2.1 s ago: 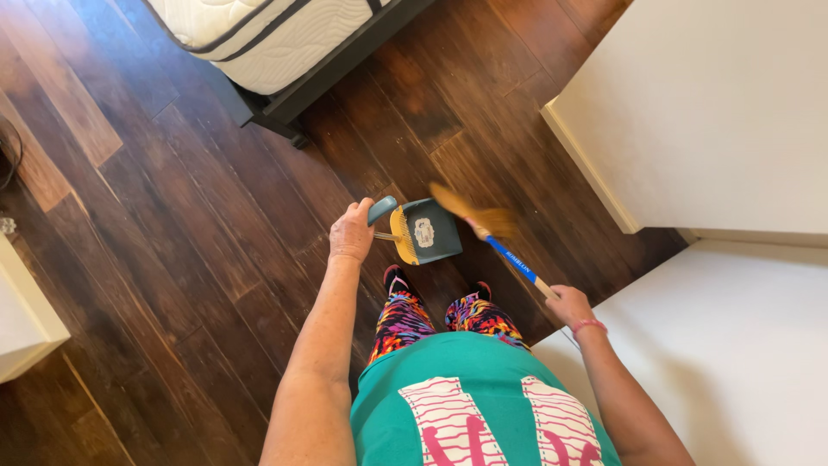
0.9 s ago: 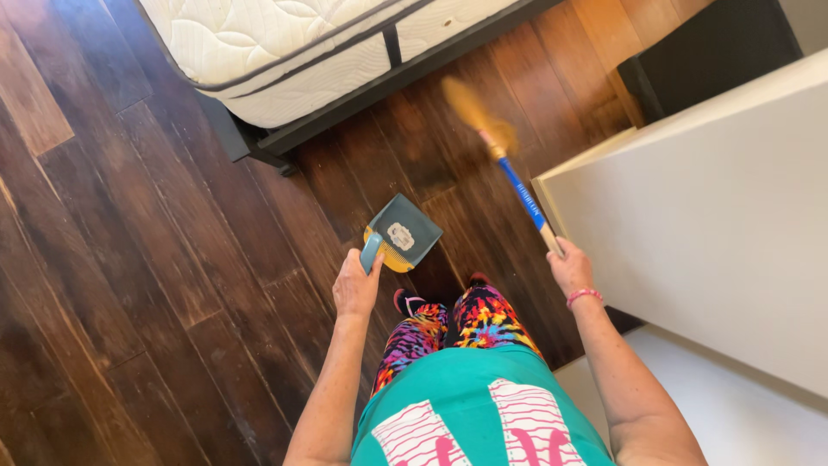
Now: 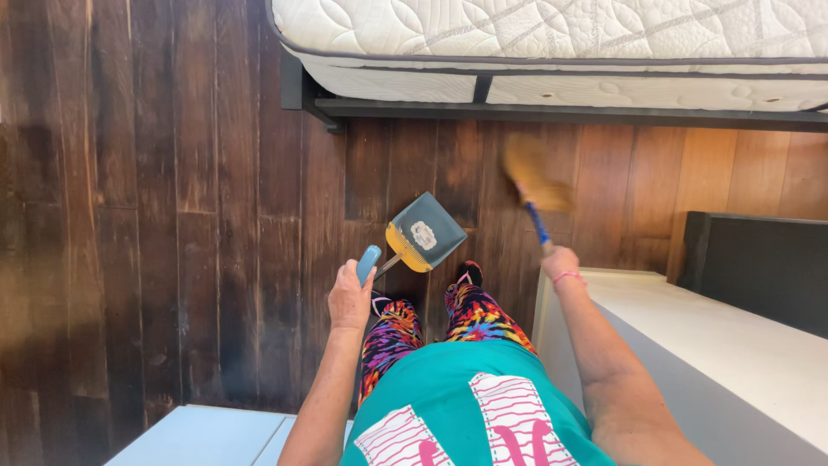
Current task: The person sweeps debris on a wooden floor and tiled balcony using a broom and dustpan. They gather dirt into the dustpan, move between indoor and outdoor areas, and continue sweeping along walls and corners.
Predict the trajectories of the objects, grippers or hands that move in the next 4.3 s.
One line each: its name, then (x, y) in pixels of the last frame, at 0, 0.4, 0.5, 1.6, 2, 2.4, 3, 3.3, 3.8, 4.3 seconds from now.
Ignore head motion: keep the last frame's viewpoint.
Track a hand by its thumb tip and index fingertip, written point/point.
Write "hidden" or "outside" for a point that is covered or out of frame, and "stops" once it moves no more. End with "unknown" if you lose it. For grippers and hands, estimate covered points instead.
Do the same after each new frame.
grass broom with blue handle: (530, 205) (519, 206) (549, 196) (358, 222) (404, 217) (343, 262) (360, 190) (323, 277) (282, 224) (268, 340)
teal and yellow long-handled dustpan: (418, 238) (411, 231) (412, 232) (277, 268) (264, 283) (263, 295) (257, 331) (248, 342) (220, 369) (197, 401)
left hand: (373, 268)/(357, 268) (384, 251)/(369, 252) (381, 252)/(365, 253) (248, 298)/(235, 304) (244, 300)/(232, 305) (250, 309)/(231, 311) (237, 380)/(215, 378) (232, 385)/(211, 384) (208, 419)/(184, 417) (191, 440)/(167, 440)
right hand: (542, 252)/(545, 250) (577, 302)/(584, 287) (588, 290)/(597, 276) (407, 256)/(400, 246) (456, 284)/(461, 276) (407, 290)/(407, 279) (407, 217)/(409, 212) (384, 284)/(387, 278) (338, 247)/(342, 242) (329, 322)/(329, 315)

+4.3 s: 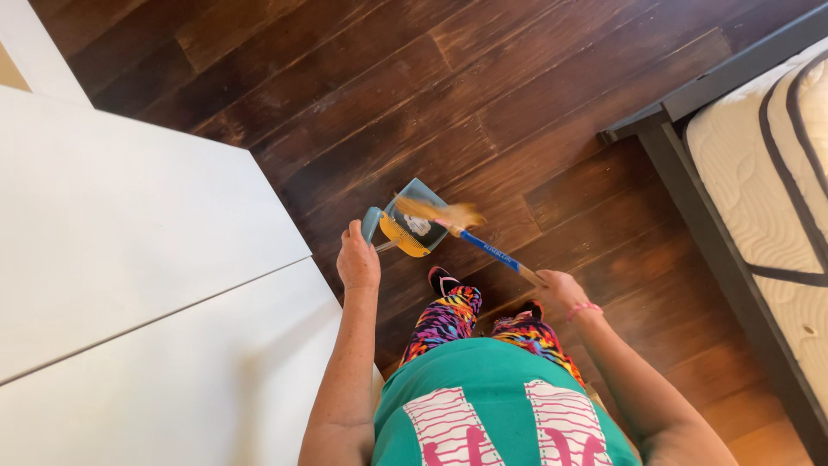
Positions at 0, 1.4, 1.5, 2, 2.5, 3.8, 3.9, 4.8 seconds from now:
grass broom with blue handle: (462, 233) (514, 155) (516, 159) (436, 200) (428, 160) (429, 185) (463, 154) (434, 101)
teal and yellow long-handled dustpan: (411, 225) (367, 246) (365, 250) (349, 258) (329, 280) (350, 259) (355, 240) (317, 106)
left hand: (370, 243)/(359, 224) (325, 277)/(312, 264) (324, 277)/(312, 263) (328, 298)/(315, 285) (317, 327)/(299, 323) (323, 294)/(310, 297) (324, 278)/(311, 281) (297, 111)/(280, 110)
right hand: (539, 286)/(536, 278) (580, 199)/(578, 194) (556, 198)/(554, 190) (535, 221)/(532, 209) (472, 184)/(479, 182) (540, 226)/(536, 213) (564, 211)/(564, 201) (473, 131)/(476, 134)

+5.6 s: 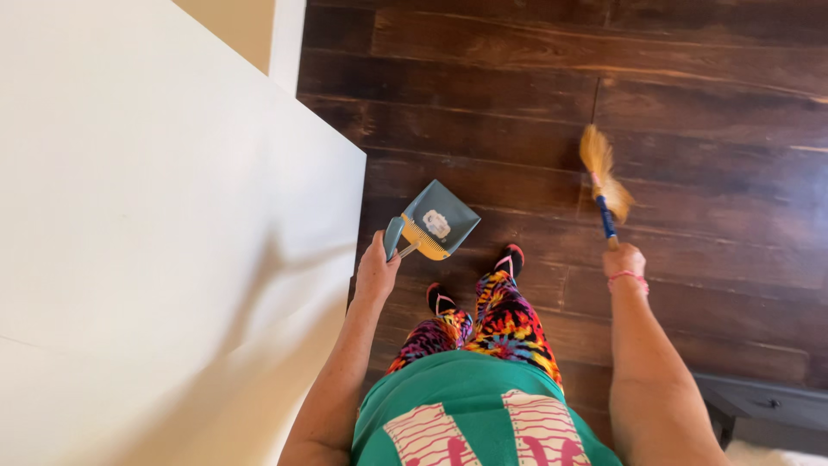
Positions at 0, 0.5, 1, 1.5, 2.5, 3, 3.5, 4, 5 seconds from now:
grass broom with blue handle: (599, 197) (474, 210) (690, 227) (680, 184) (629, 17) (530, 18) outside outside outside
teal and yellow long-handled dustpan: (432, 224) (423, 214) (466, 171) (496, 83) outside outside outside outside outside
left hand: (396, 252)/(388, 238) (378, 234)/(367, 224) (408, 195)/(403, 178) (444, 99)/(438, 80) outside outside outside outside outside
right hand: (606, 246)/(608, 248) (550, 255)/(548, 250) (670, 287)/(673, 289) (659, 211)/(662, 213) (605, 71)/(609, 71) (602, 79)/(590, 78) (725, 12)/(729, 14) outside outside

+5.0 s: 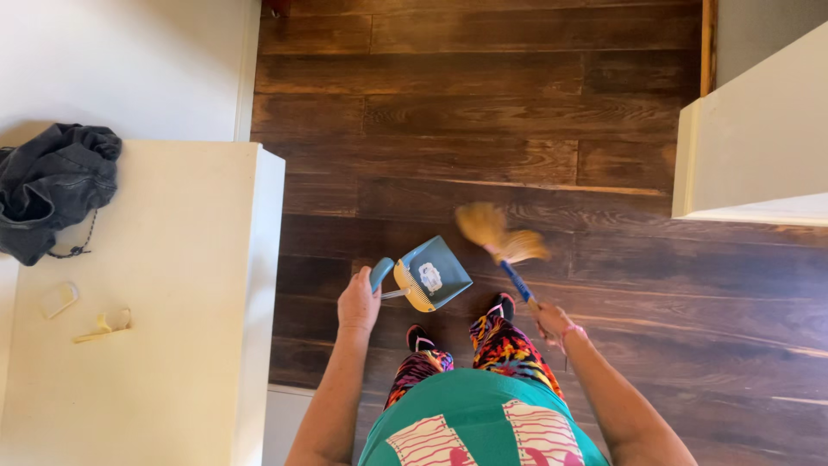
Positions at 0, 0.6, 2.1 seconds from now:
grass broom with blue handle: (502, 261) (617, 178) (438, 209)
teal and yellow long-handled dustpan: (426, 277) (432, 228) (361, 190)
left hand: (378, 281)/(370, 273) (363, 249)/(350, 245) (339, 203)/(329, 203)
right hand: (529, 312)/(526, 312) (623, 233)/(622, 232) (483, 255)/(482, 252)

